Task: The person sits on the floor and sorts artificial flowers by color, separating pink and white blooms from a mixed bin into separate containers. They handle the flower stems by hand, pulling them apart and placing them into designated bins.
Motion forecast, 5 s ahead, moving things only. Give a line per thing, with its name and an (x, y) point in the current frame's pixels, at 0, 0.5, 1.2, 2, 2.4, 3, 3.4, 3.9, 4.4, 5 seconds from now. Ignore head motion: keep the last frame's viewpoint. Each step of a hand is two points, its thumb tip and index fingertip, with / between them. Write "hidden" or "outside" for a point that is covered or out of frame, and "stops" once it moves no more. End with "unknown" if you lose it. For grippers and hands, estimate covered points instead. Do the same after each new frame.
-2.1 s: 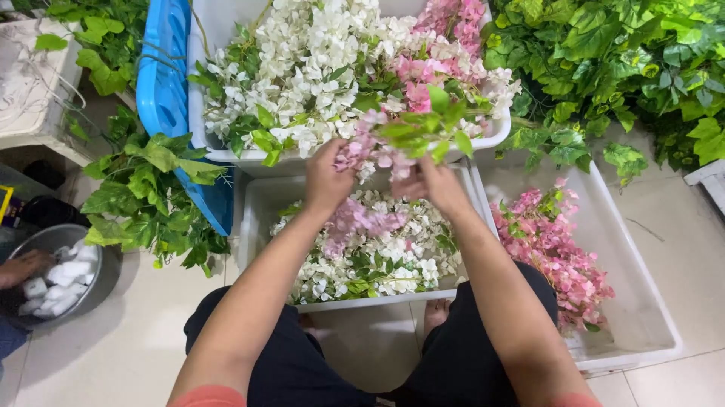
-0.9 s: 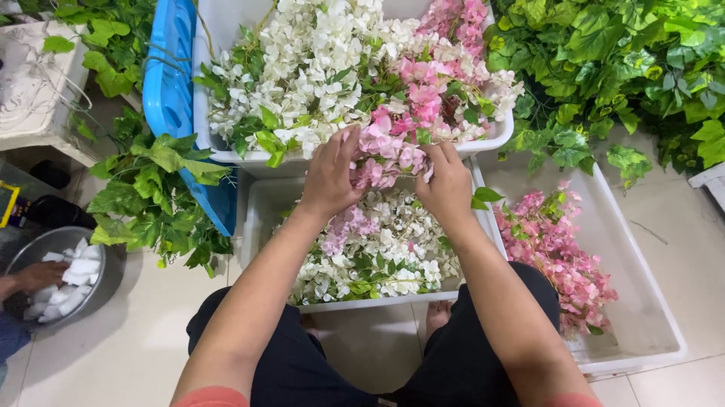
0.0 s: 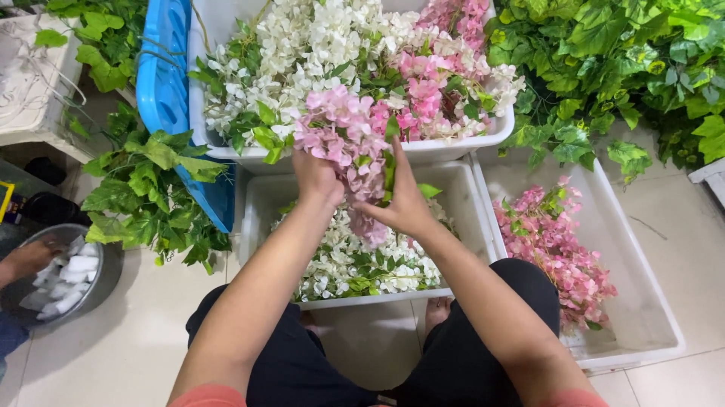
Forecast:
light pink flower stem with green leaves: (353, 147) (346, 143) (380, 182) (375, 173) (376, 171) (390, 142) (395, 133) (385, 118) (378, 120) (378, 118)
left hand: (333, 135)/(324, 121) (353, 141)/(340, 125) (380, 175)/(399, 148) (351, 181)/(358, 155) (357, 160)/(362, 149) (373, 126)/(383, 110) (354, 119)/(389, 86) (340, 113)/(376, 74) (332, 113)/(375, 79) (356, 150)/(364, 101)
right hand: (349, 205)/(393, 134) (375, 191)/(378, 171) (405, 200)/(407, 179) (409, 169)/(411, 154) (425, 166)/(417, 145) (442, 129)/(435, 111) (450, 138)/(442, 92) (440, 121)/(436, 81) (432, 126)/(424, 91) (392, 146)/(405, 95)

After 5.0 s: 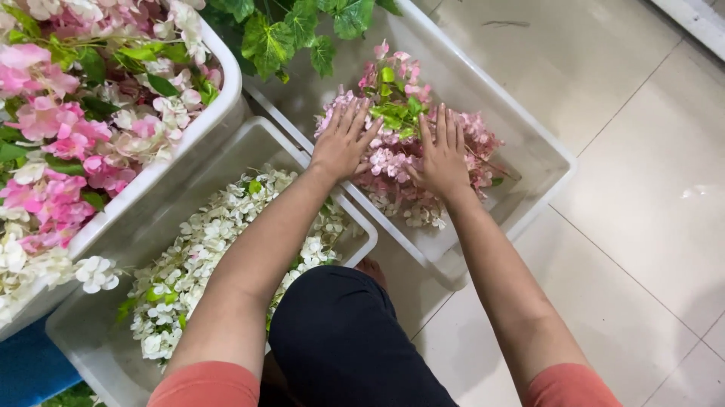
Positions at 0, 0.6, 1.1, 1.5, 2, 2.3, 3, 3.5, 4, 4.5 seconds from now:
light pink flower stem with green leaves: (392, 133) (557, 255) stops
left hand: (369, 167)/(380, 119) (382, 161)/(382, 112) (387, 155)/(379, 105) (383, 147)/(368, 102) (348, 164)/(347, 143) (355, 149)/(349, 150) (383, 164)/(386, 152) (388, 149)/(381, 143) (387, 138)/(386, 134) (384, 173)/(382, 170)
right hand: (406, 165)/(422, 114) (396, 163)/(418, 111) (385, 152)/(407, 103) (388, 145)/(404, 100) (388, 161)/(389, 150) (387, 163)/(387, 149) (400, 157)/(411, 143) (399, 156)/(402, 150) (400, 144)/(403, 147) (403, 146)/(401, 152)

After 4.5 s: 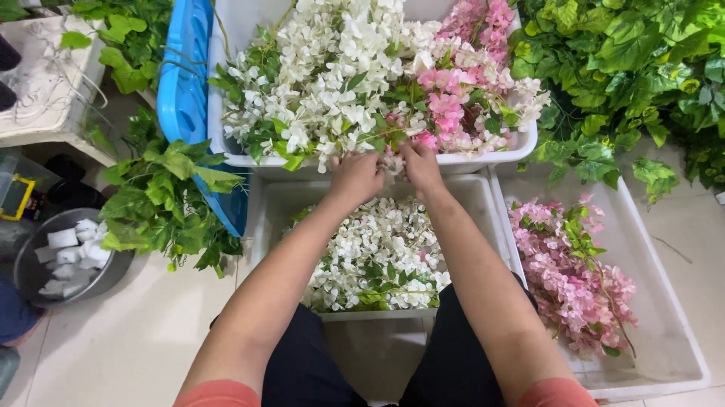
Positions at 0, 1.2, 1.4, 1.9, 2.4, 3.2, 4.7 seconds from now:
white flower stem with green leaves: (360, 130) (347, 114) (344, 113) (340, 117) (345, 132) (350, 125) (351, 127)
left hand: (381, 170)/(379, 168) (385, 145)/(373, 147) (384, 141)/(373, 144) (386, 152)/(377, 151) (384, 163)/(393, 204) (368, 168)/(372, 169) (365, 154)/(350, 145)
right hand: (401, 142)/(399, 148) (382, 174)/(378, 161) (377, 173)/(376, 156) (407, 137)/(402, 132) (395, 176)/(390, 168) (403, 191)/(398, 198) (394, 186)/(389, 199)

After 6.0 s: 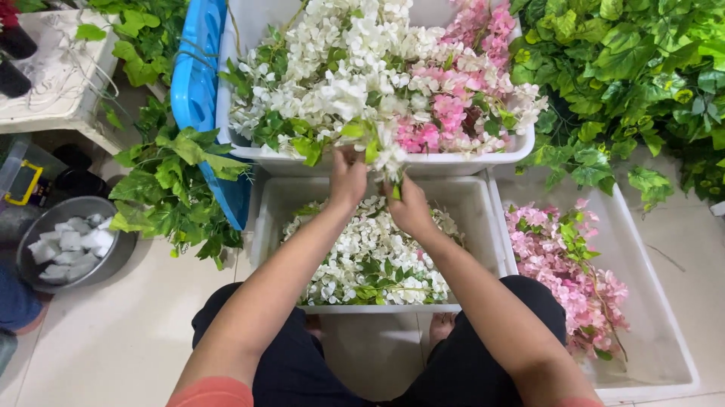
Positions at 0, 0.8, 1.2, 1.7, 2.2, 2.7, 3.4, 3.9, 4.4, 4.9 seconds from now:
white flower stem with green leaves: (365, 122) (385, 151) (394, 152) (370, 168) (421, 136) (378, 158) (384, 161) (374, 169) (383, 167) (384, 155)
left hand: (366, 146)/(357, 145) (412, 198)/(403, 210) (391, 173)/(393, 172) (351, 132)/(371, 141) (372, 140)/(379, 143) (387, 150)/(380, 158) (394, 180)/(396, 188) (377, 150)/(378, 161) (416, 208)/(401, 209) (363, 142)/(362, 162)
right hand: (384, 185)/(386, 188) (415, 173)/(414, 175) (417, 161)/(413, 162) (369, 215)/(375, 225) (443, 151)/(443, 146) (384, 211)/(391, 225) (403, 170)/(396, 180) (378, 203)/(386, 211) (405, 168)/(402, 174) (426, 143)/(416, 161)

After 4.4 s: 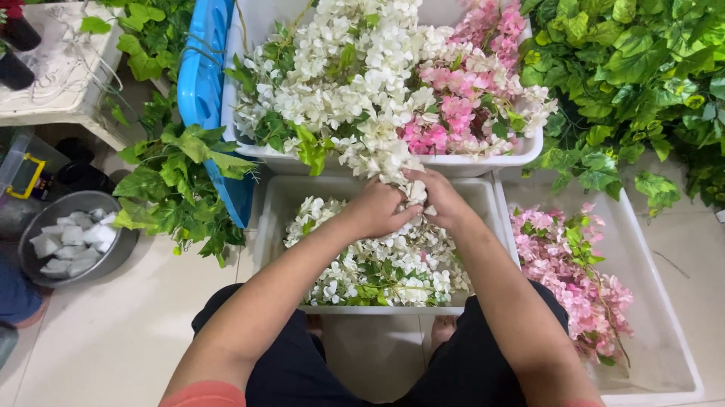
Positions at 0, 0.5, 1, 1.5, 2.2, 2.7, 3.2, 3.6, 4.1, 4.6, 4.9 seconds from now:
white flower stem with green leaves: (385, 167) (386, 155) (370, 136) (372, 131) (381, 136) (360, 149) (361, 131) (378, 129) (370, 141) (361, 145) (361, 150)
left hand: (418, 209)/(403, 209) (365, 142)/(364, 161) (291, 124)/(301, 137) (291, 122)/(299, 135) (351, 130)/(345, 142) (332, 115)/(331, 133) (315, 113)/(308, 123) (350, 131)/(329, 141) (387, 127)/(388, 142) (403, 193)/(400, 208) (423, 201)/(414, 209)
right hand: (407, 168)/(404, 174) (429, 143)/(418, 161) (476, 134)/(475, 144) (507, 119)/(505, 132) (415, 165)/(408, 162) (373, 210)/(370, 186) (446, 151)/(437, 145) (459, 170)/(441, 171) (382, 189)/(375, 178) (423, 155)/(403, 158) (420, 150)/(414, 161)

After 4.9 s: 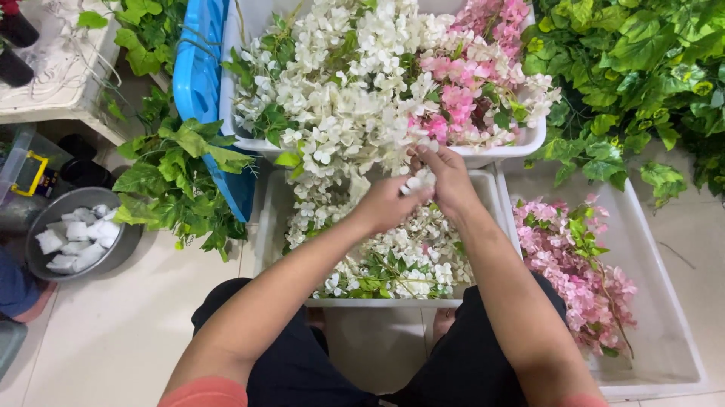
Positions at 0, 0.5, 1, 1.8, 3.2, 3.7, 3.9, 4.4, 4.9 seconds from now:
white flower stem with green leaves: (362, 145) (350, 139) (362, 148) (378, 150) (387, 133) (385, 129) (389, 117) (382, 104) (371, 118)
left hand: (426, 196)/(417, 204) (355, 134)/(375, 143) (424, 202)/(418, 210) (408, 163)/(432, 189) (372, 142)/(352, 106) (378, 143)/(384, 137) (415, 143)/(417, 120) (430, 123)/(428, 112) (422, 149)/(429, 117)
right hand: (423, 144)/(416, 155) (391, 202)/(381, 203) (406, 162)/(402, 165) (450, 137)/(435, 139) (437, 149)/(430, 154) (428, 136)/(429, 137) (437, 117)/(430, 124) (423, 93)/(473, 52) (422, 117)/(428, 105)

